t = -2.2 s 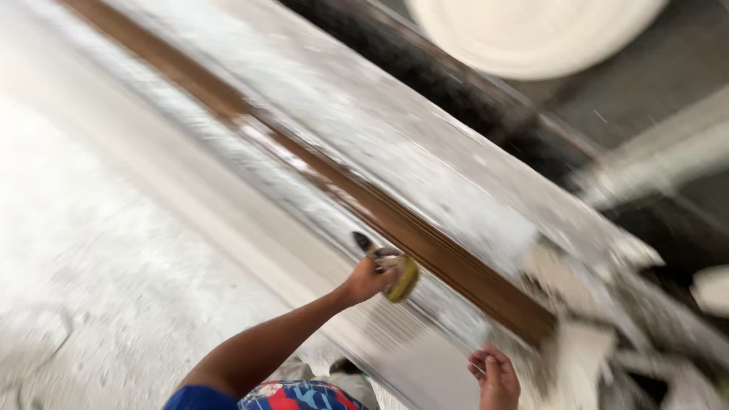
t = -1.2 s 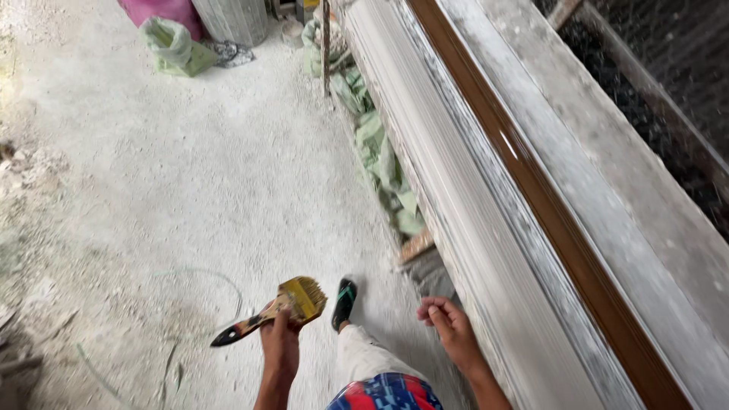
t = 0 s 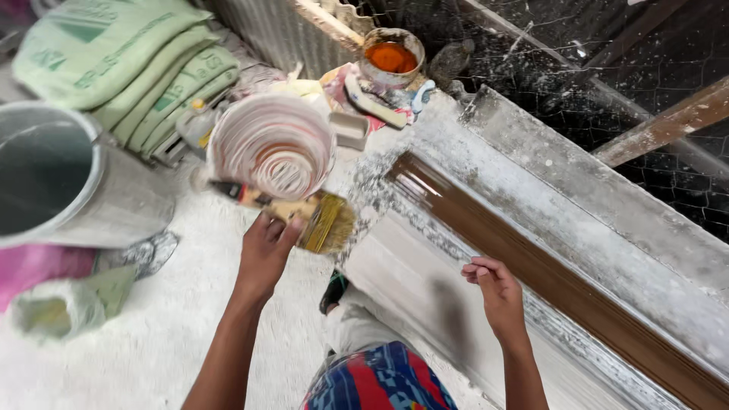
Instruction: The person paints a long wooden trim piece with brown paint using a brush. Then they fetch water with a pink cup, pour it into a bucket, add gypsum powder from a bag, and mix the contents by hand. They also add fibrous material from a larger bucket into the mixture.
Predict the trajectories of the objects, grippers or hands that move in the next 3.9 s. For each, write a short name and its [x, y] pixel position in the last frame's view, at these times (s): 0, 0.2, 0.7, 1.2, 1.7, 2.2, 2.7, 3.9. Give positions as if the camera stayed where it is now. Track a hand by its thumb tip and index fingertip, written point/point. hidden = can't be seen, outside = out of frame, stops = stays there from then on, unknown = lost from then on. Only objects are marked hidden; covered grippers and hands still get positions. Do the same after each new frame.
paintbrush with yellow bristles: [290, 211] [348, 125] [410, 63] [421, 65] [421, 65] [421, 65] hidden hidden
plaster-streaked orange bucket: [273, 148] [273, 148] [273, 148] [273, 148] [288, 162] [366, 320] outside outside
left hand: [298, 224]/[297, 217] [343, 127]/[344, 128] [419, 47]/[415, 62] [369, 57]/[375, 45] [262, 137]/[263, 156] [360, 240]/[355, 248] outside outside
right hand: [481, 270]/[473, 261] [477, 225]/[471, 219] [462, 259]/[456, 255] [408, 229]/[406, 227] [371, 223]/[358, 224] outside/[396, 407] outside outside

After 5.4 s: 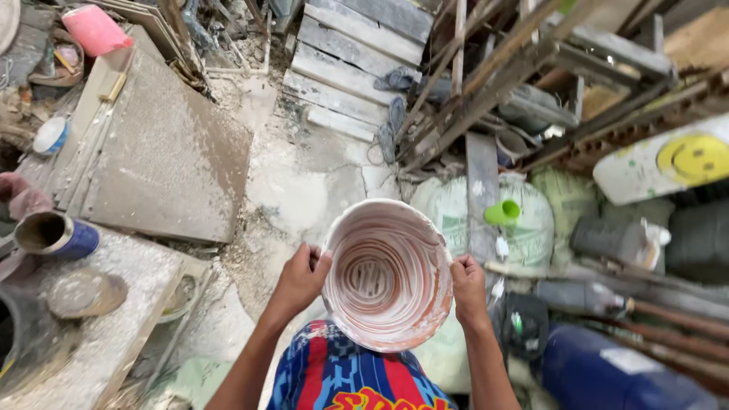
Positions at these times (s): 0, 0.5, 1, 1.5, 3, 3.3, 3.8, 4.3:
plaster-streaked orange bucket: [386, 274] [390, 106] outside outside [271, 153] [265, 164] stops
left hand: [329, 254]/[321, 262] [345, 84]/[338, 99] [310, 1]/[305, 17] outside [282, 159]/[298, 171] [275, 172]/[291, 187] [154, 92]/[137, 91] unknown
right hand: [453, 262]/[453, 265] [438, 92]/[437, 95] outside outside [248, 137]/[244, 144] [253, 150]/[232, 161] [229, 71]/[219, 82] [221, 51]/[210, 53]

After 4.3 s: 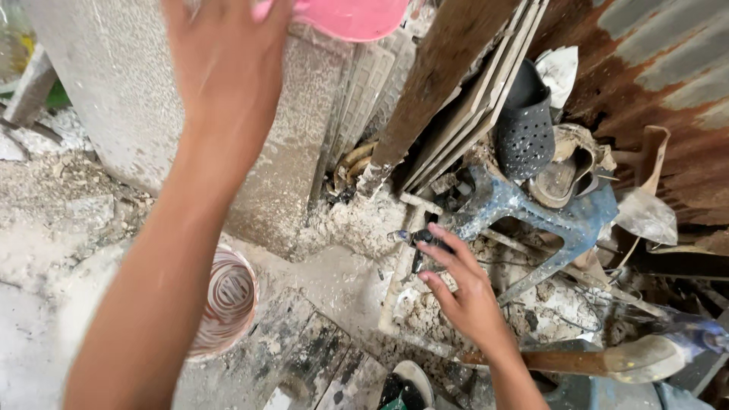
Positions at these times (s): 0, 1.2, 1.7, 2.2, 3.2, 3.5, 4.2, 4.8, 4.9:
black faucet handle: [426, 240] [404, 220] stops
right hand: [421, 276]/[417, 250] [404, 224]/[403, 209] [427, 226]/[407, 209] stops

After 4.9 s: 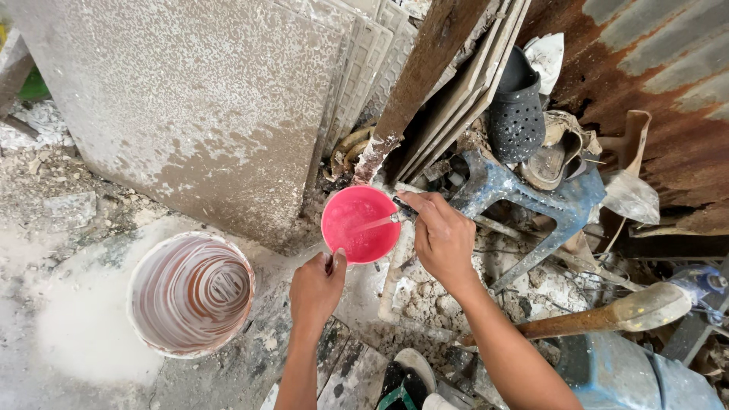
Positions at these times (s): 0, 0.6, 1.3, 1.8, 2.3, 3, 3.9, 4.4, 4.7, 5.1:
black faucet handle: [404, 206] [406, 205] [407, 205] [407, 202] [407, 202] [408, 198] [409, 193] stops
left hand: [342, 252]/[333, 277] [341, 253]/[335, 273] [346, 251]/[341, 271] [343, 249]/[340, 267] stops
right hand: [424, 210]/[404, 195] [426, 206]/[405, 192] [426, 209]/[405, 193] [427, 207]/[406, 192] [428, 207]/[407, 192] [430, 204]/[409, 188] [434, 203]/[410, 185] [435, 202]/[412, 183] stops

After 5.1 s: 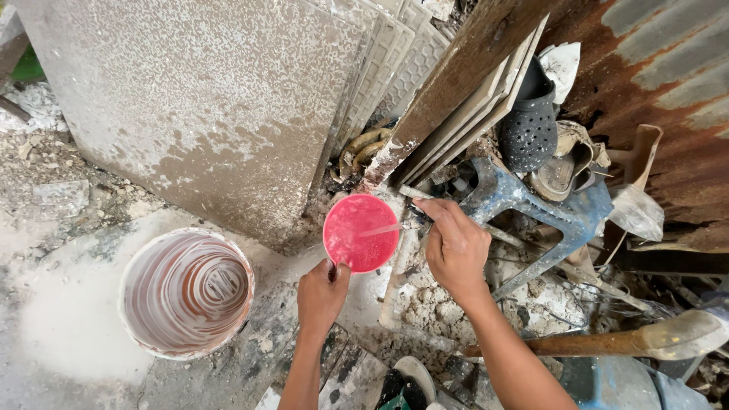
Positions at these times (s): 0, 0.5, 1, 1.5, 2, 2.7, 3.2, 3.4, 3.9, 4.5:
pink plastic cup with handle: [361, 233] [363, 229] [366, 229] [324, 230] [210, 266] [176, 302] [159, 267] [227, 224] [383, 233] [368, 227]
black faucet handle: [418, 211] [420, 206] [424, 208] [446, 224] [446, 224] [446, 224] [446, 224] [444, 223] [439, 219] [433, 216]
left hand: [344, 263]/[338, 280] [346, 259]/[339, 276] [347, 258]/[340, 275] [308, 264]/[302, 283] [207, 303]/[209, 320] [212, 321]/[196, 333] [194, 305]/[179, 302] [236, 279]/[221, 278] [376, 273]/[361, 279] [364, 267]/[350, 278]
right hand: [442, 219]/[420, 200] [445, 214]/[422, 197] [447, 210]/[422, 207] [473, 206]/[451, 221] [280, 277]/[273, 272] [273, 294]/[267, 286] [353, 280]/[347, 273] [435, 261]/[427, 242] [396, 237]/[394, 211] [403, 214]/[402, 200]

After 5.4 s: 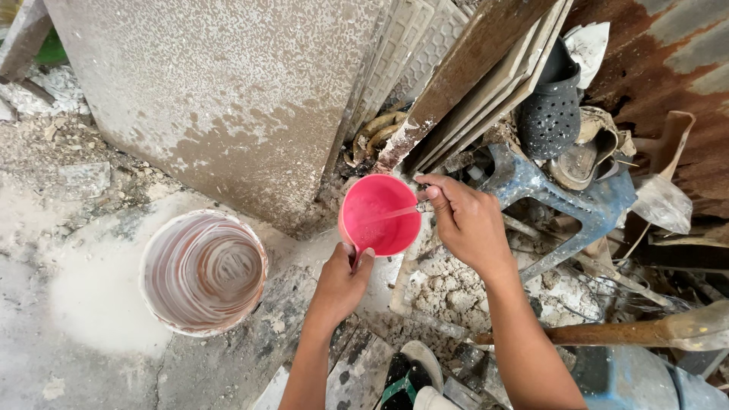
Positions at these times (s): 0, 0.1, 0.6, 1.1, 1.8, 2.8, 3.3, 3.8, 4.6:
pink plastic cup with handle: [380, 215] [379, 215] [377, 216] [373, 215] [355, 225] [335, 220] [335, 214] [336, 219] [90, 261]
black faucet handle: [436, 196] [436, 196] [430, 189] [431, 191] [456, 224] stops
left hand: [371, 251]/[358, 263] [370, 250]/[358, 263] [369, 250]/[356, 264] [365, 249]/[355, 264] [359, 260]/[344, 263] [340, 258]/[325, 259] [336, 264]/[326, 255] [334, 259]/[322, 259] [147, 326]/[120, 328]
right hand: [427, 187]/[420, 178] [428, 186]/[421, 177] [427, 185]/[420, 176] [428, 183]/[421, 176] [435, 210]/[444, 225] [435, 208]/[445, 226] [436, 207]/[446, 225] [445, 210]/[444, 224] [295, 253]/[304, 267]

